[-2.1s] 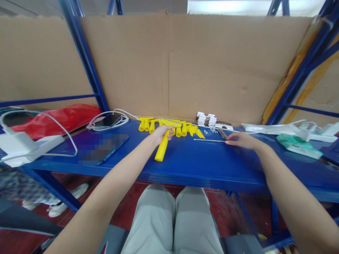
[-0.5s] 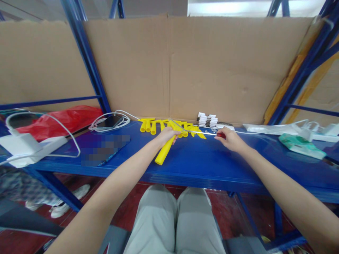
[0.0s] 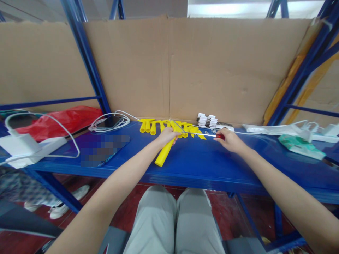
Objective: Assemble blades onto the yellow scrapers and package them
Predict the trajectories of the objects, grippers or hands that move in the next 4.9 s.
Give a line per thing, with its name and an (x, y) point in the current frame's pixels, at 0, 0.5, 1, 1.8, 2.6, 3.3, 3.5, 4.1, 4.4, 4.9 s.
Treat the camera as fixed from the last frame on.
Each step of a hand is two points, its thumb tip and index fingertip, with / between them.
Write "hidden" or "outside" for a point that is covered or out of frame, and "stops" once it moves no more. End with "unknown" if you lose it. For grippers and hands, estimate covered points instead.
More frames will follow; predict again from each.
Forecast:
red-handled screwdriver: (211, 135) (210, 137) (208, 137) (207, 136) stops
left hand: (181, 134)/(178, 135) (178, 134)/(177, 137) (176, 134)/(175, 137) (174, 134)/(174, 136) (174, 134)/(173, 136) stops

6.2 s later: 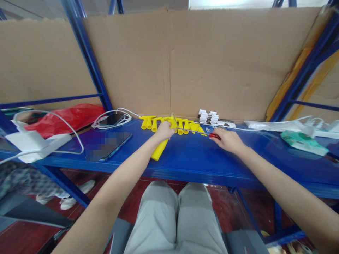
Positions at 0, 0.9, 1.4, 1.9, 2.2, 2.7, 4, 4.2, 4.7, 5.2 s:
yellow scraper: (164, 141) (164, 141) (164, 141) (164, 142) (165, 142) (165, 141) (166, 139) (167, 137) (177, 134) (176, 135)
left hand: (174, 129)/(173, 131) (174, 129)/(173, 131) (174, 130)/(173, 133) (174, 130)/(173, 133) (174, 131)/(173, 133) (174, 131)/(174, 134) (174, 128)/(176, 130) (175, 130)/(178, 126) (180, 135)/(185, 128) (181, 136)/(185, 129)
right hand: (211, 136)/(212, 135) (211, 137)/(212, 135) (211, 136)/(212, 135) (210, 137)/(211, 136) (210, 138)/(211, 136) (209, 139)/(211, 136) (212, 138)/(212, 138) (212, 138)/(212, 137) (214, 133)/(211, 132) (212, 131)/(206, 130)

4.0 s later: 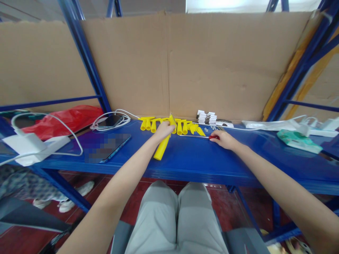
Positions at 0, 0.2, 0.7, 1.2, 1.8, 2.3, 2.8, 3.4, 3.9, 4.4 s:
yellow scraper: (165, 140) (167, 138) (176, 135) (176, 135) (176, 136) (176, 136) (176, 136) (176, 137) stops
left hand: (173, 129)/(175, 130) (174, 131)/(177, 126) (179, 136)/(184, 129) (180, 136)/(184, 130) (181, 137)/(185, 130) (181, 137)/(185, 131) (181, 137)/(185, 132) (181, 139)/(186, 132) (183, 139)/(188, 133) (185, 138)/(190, 132)
right hand: (210, 138)/(210, 138) (210, 138)/(210, 137) (213, 133)/(210, 132) (211, 132)/(204, 130) (210, 131)/(204, 131) (207, 131)/(205, 132) (208, 133)/(207, 135) (205, 129)/(203, 130) (199, 131)/(197, 132) (193, 135)/(194, 133)

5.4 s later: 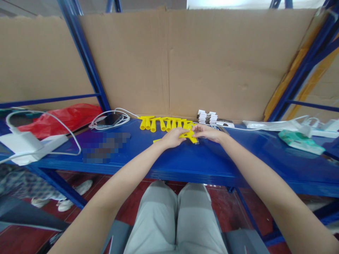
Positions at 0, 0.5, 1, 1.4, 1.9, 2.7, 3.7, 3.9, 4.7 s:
yellow scraper: (178, 137) (178, 137) (178, 137) (178, 137) (178, 136) (180, 135) (179, 129) (177, 135) (181, 142)
left hand: (185, 138)/(190, 132) (185, 139)/(190, 132) (185, 138)/(190, 131) (185, 138)/(190, 131) (185, 138)/(190, 130) (185, 138)/(194, 134) (184, 129)/(190, 119) (185, 126)/(184, 114) (190, 137)/(190, 128)
right hand: (193, 137)/(192, 131) (192, 137)/(192, 132) (191, 137)/(191, 132) (191, 137)/(192, 131) (192, 135)/(192, 129) (193, 133)/(192, 127) (221, 129)/(216, 127) unknown

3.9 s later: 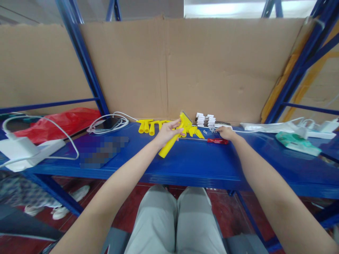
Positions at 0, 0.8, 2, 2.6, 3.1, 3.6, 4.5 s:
yellow scraper: (175, 138) (180, 145) stops
left hand: (184, 129)/(182, 117) (189, 140)/(188, 131) (186, 139)/(186, 130) (187, 139)/(186, 132) (188, 139)/(187, 134) stops

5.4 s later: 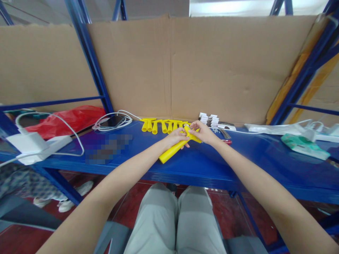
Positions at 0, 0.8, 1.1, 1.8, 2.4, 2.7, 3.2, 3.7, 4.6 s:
yellow scraper: (181, 145) (171, 141) (168, 138) (172, 142) (172, 142) (172, 142) (169, 143) (167, 143) (165, 142)
red-handled screwdriver: (227, 142) (206, 140) (207, 140) (210, 130) (210, 130) (210, 131) (209, 131) (207, 131) (204, 130)
left hand: (192, 138)/(186, 133) (180, 131)/(177, 126) (176, 128)/(172, 123) (183, 131)/(177, 126) (183, 131)/(178, 126) (183, 131)/(178, 125) (180, 131)/(177, 124) (175, 131)/(176, 125) (173, 130)/(173, 123)
right hand: (188, 130)/(190, 128) (211, 145)/(216, 144) (210, 144)/(214, 142) (212, 135)/(217, 132) (213, 136)/(217, 133) (213, 136)/(217, 134) (214, 137)/(216, 137) (211, 134)/(215, 139) (208, 135)/(213, 133)

